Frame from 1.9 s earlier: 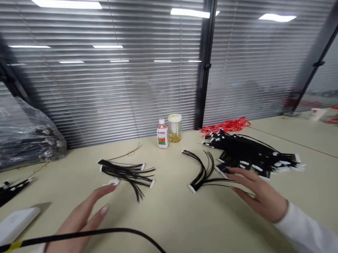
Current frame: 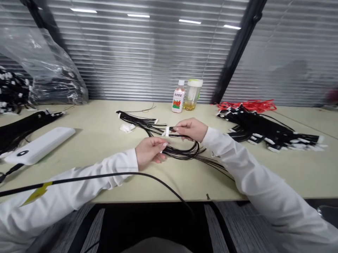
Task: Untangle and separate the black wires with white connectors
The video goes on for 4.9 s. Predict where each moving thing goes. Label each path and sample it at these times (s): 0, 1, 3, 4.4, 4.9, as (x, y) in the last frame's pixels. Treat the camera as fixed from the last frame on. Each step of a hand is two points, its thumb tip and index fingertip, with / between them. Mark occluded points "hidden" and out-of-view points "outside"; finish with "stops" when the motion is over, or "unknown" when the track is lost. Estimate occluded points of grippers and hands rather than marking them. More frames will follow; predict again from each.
black wire harness with white connectors: (182, 150) (165, 140) (157, 134) (162, 142) (160, 138)
left hand: (169, 145)/(169, 146) (149, 122)/(153, 128) unknown
right hand: (174, 129)/(172, 133) (185, 121)/(189, 130) (165, 151)/(163, 149) (164, 149)/(158, 144) (171, 147)/(169, 147)

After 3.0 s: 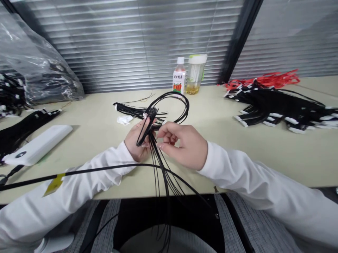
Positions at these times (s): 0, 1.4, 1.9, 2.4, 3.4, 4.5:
black wire harness with white connectors: (154, 124) (161, 132) (157, 128) (153, 127) (161, 147) (162, 150)
right hand: (161, 143)/(160, 141) (162, 141)/(156, 135) (168, 138)/(166, 138) (216, 87)/(201, 93) (173, 123)/(176, 128) (173, 129)/(172, 129)

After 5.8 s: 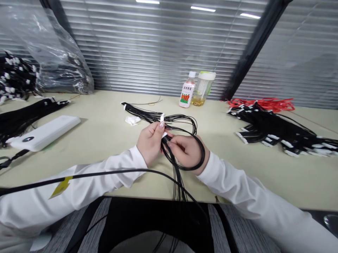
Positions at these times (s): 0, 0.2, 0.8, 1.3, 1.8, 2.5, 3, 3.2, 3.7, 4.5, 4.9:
black wire harness with white connectors: (170, 148) (170, 148) (162, 137) (164, 137) (164, 138) (170, 145) (172, 151) (174, 153) (173, 152) (174, 155) (176, 160)
left hand: (166, 123)/(170, 135) (167, 123)/(170, 134) (154, 116)/(157, 124) (154, 118)/(158, 125) (155, 117)/(158, 125) (164, 123)/(168, 132) (169, 126)/(171, 137) (170, 128)/(172, 138) (170, 128)/(172, 138) (172, 130)/(174, 142) (176, 137)/(176, 149)
right hand: (171, 145)/(171, 153) (172, 146)/(172, 151) (203, 124)/(205, 124) (240, 146)/(232, 138) (177, 155)/(170, 157) (230, 105)/(226, 108) (185, 139)/(190, 146) (186, 141)/(190, 148) (186, 139)/(190, 146) (184, 135)/(187, 142) (182, 137)/(185, 145)

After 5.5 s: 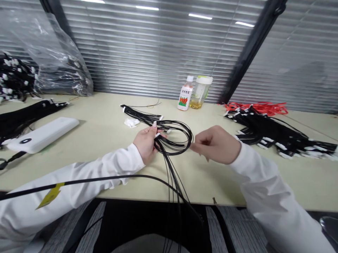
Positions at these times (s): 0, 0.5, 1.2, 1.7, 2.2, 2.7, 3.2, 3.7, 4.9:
black wire harness with white connectors: (166, 144) (169, 141) (168, 143) (170, 147) (167, 145) (163, 134) (170, 140) (169, 160) (169, 162)
left hand: (157, 125)/(162, 131) (159, 125)/(164, 131) (161, 125)/(164, 134) (166, 130)/(168, 139) (160, 126)/(163, 133) (157, 126)/(161, 131) (156, 125)/(160, 131) (164, 130)/(164, 142) (164, 128)/(164, 142)
right hand: (189, 146)/(202, 154) (171, 140)/(166, 146) (172, 159)/(173, 163) (167, 162)/(174, 168) (170, 155)/(170, 163) (184, 141)/(185, 144) (224, 117)/(222, 97) (187, 126)/(182, 134) (183, 137)/(181, 142)

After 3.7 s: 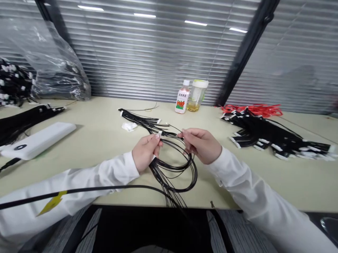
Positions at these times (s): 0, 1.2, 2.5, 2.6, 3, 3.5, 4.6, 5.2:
black wire harness with white connectors: (166, 164) (166, 166) (161, 149) (160, 149) (160, 150) (162, 147) (163, 146) (168, 164)
left hand: (161, 134)/(161, 146) (160, 133)/(161, 146) (148, 125)/(153, 134) (148, 125)/(153, 134) (147, 125)/(154, 135) (146, 125)/(154, 133) (147, 123)/(154, 133) (159, 132)/(162, 143)
right hand: (183, 131)/(179, 138) (179, 141)/(178, 146) (182, 151)/(191, 149) (178, 156)/(189, 162) (168, 158)/(167, 158) (167, 156)/(167, 161) (199, 128)/(196, 124) (183, 137)/(181, 139)

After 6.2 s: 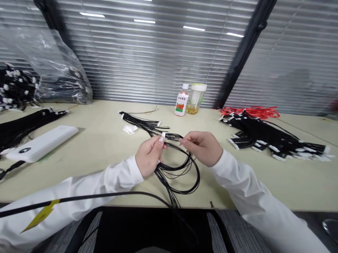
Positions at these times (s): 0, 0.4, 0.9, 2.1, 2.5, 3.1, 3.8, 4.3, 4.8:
black wire harness with white connectors: (172, 168) (172, 168) (169, 163) (164, 149) (164, 149) (164, 149) (161, 141) (167, 156) (168, 163)
left hand: (164, 138)/(166, 148) (165, 139)/(167, 150) (163, 133)/(165, 144) (148, 127)/(155, 133) (149, 126)/(156, 134) (150, 127)/(156, 135) (144, 123)/(150, 129) (155, 128)/(159, 138) (157, 129)/(161, 141)
right hand: (180, 141)/(185, 148) (179, 142)/(183, 149) (180, 140)/(182, 140) (162, 160)/(160, 167) (160, 160)/(163, 171) unknown

